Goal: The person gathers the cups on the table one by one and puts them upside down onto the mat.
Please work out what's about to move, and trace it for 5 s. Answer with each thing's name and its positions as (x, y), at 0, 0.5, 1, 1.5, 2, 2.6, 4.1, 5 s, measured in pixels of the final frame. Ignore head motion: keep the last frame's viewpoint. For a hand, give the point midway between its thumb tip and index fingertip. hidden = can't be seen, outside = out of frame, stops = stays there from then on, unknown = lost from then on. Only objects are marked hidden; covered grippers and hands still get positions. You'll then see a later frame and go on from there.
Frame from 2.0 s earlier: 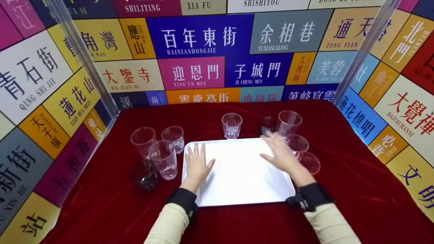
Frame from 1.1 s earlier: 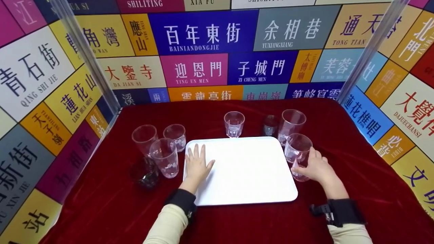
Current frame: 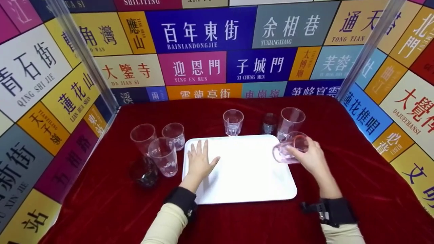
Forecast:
short pink transparent cup: (286, 152) (254, 154) (240, 156) (237, 157) (226, 158) (202, 175) (198, 185) (198, 185)
left hand: (217, 146) (238, 151) (243, 152) (241, 153) (228, 152) (209, 167) (208, 179) (207, 141)
right hand: (300, 140) (270, 145) (254, 146) (251, 148) (273, 143) (306, 139) (311, 144) (303, 136)

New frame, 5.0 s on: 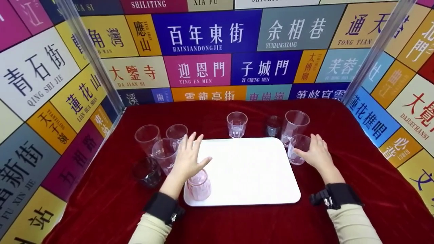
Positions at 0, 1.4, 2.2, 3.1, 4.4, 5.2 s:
short clear cup: (298, 149) (290, 141) (246, 150) (230, 146) (200, 154) (198, 156)
left hand: (211, 143) (214, 143) (240, 146) (233, 141) (210, 148) (205, 132)
right hand: (308, 139) (301, 135) (261, 144) (270, 143) (294, 146) (292, 148)

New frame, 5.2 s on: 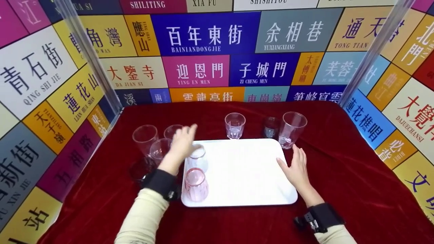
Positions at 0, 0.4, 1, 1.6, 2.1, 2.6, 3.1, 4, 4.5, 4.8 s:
tall clear cup: (159, 150) (159, 150) (165, 159) (166, 158) (166, 155) (165, 135) (202, 127) (234, 138) (263, 139) (268, 140)
left hand: (203, 133) (157, 124) (165, 146) (170, 145) (169, 142) (161, 123) (188, 122) (216, 135) (196, 136) (190, 139)

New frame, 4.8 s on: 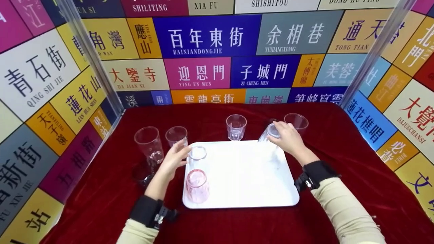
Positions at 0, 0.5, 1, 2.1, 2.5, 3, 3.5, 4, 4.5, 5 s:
dark gray transparent cup: (143, 174) (143, 174) (143, 174) (143, 174) (155, 170) (155, 171) (170, 154) (195, 143) (226, 144) (233, 149)
left hand: (192, 140) (182, 145) (177, 147) (152, 154) (156, 162) (158, 161) (164, 141) (184, 133) (218, 133) (225, 134)
right hand: (274, 127) (277, 126) (275, 125) (306, 129) (318, 137) (314, 142) (313, 145) (308, 138) (278, 133) (248, 137)

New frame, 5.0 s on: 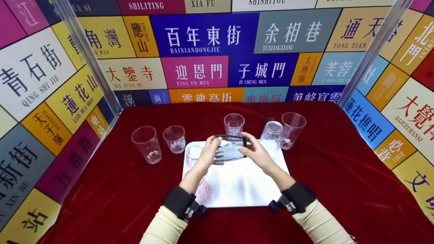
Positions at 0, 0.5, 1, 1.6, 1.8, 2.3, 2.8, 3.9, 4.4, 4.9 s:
dark gray transparent cup: (229, 148) (236, 149) (272, 160) (274, 163) stops
left hand: (222, 134) (224, 134) (195, 139) (175, 151) (173, 152) (173, 155) (173, 156) (142, 131) (147, 127) (148, 130)
right hand: (245, 137) (250, 138) (276, 148) (276, 152) (275, 152) (274, 152) (275, 153) (316, 148) (318, 150) (318, 152)

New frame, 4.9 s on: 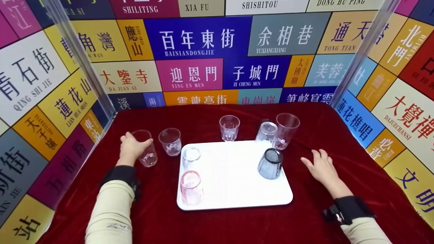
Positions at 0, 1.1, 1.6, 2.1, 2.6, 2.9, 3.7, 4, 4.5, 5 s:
tall brown-tinted transparent cup: (144, 148) (196, 118) (229, 132) (236, 137) (261, 153) (269, 174) (278, 179) stops
left hand: (143, 133) (181, 111) (212, 125) (214, 126) (209, 133) (208, 137) (201, 139) (201, 139) (193, 137) (167, 131)
right hand: (312, 151) (296, 129) (261, 128) (258, 132) (266, 142) (268, 162) (276, 169) (278, 169) (279, 169) (321, 138)

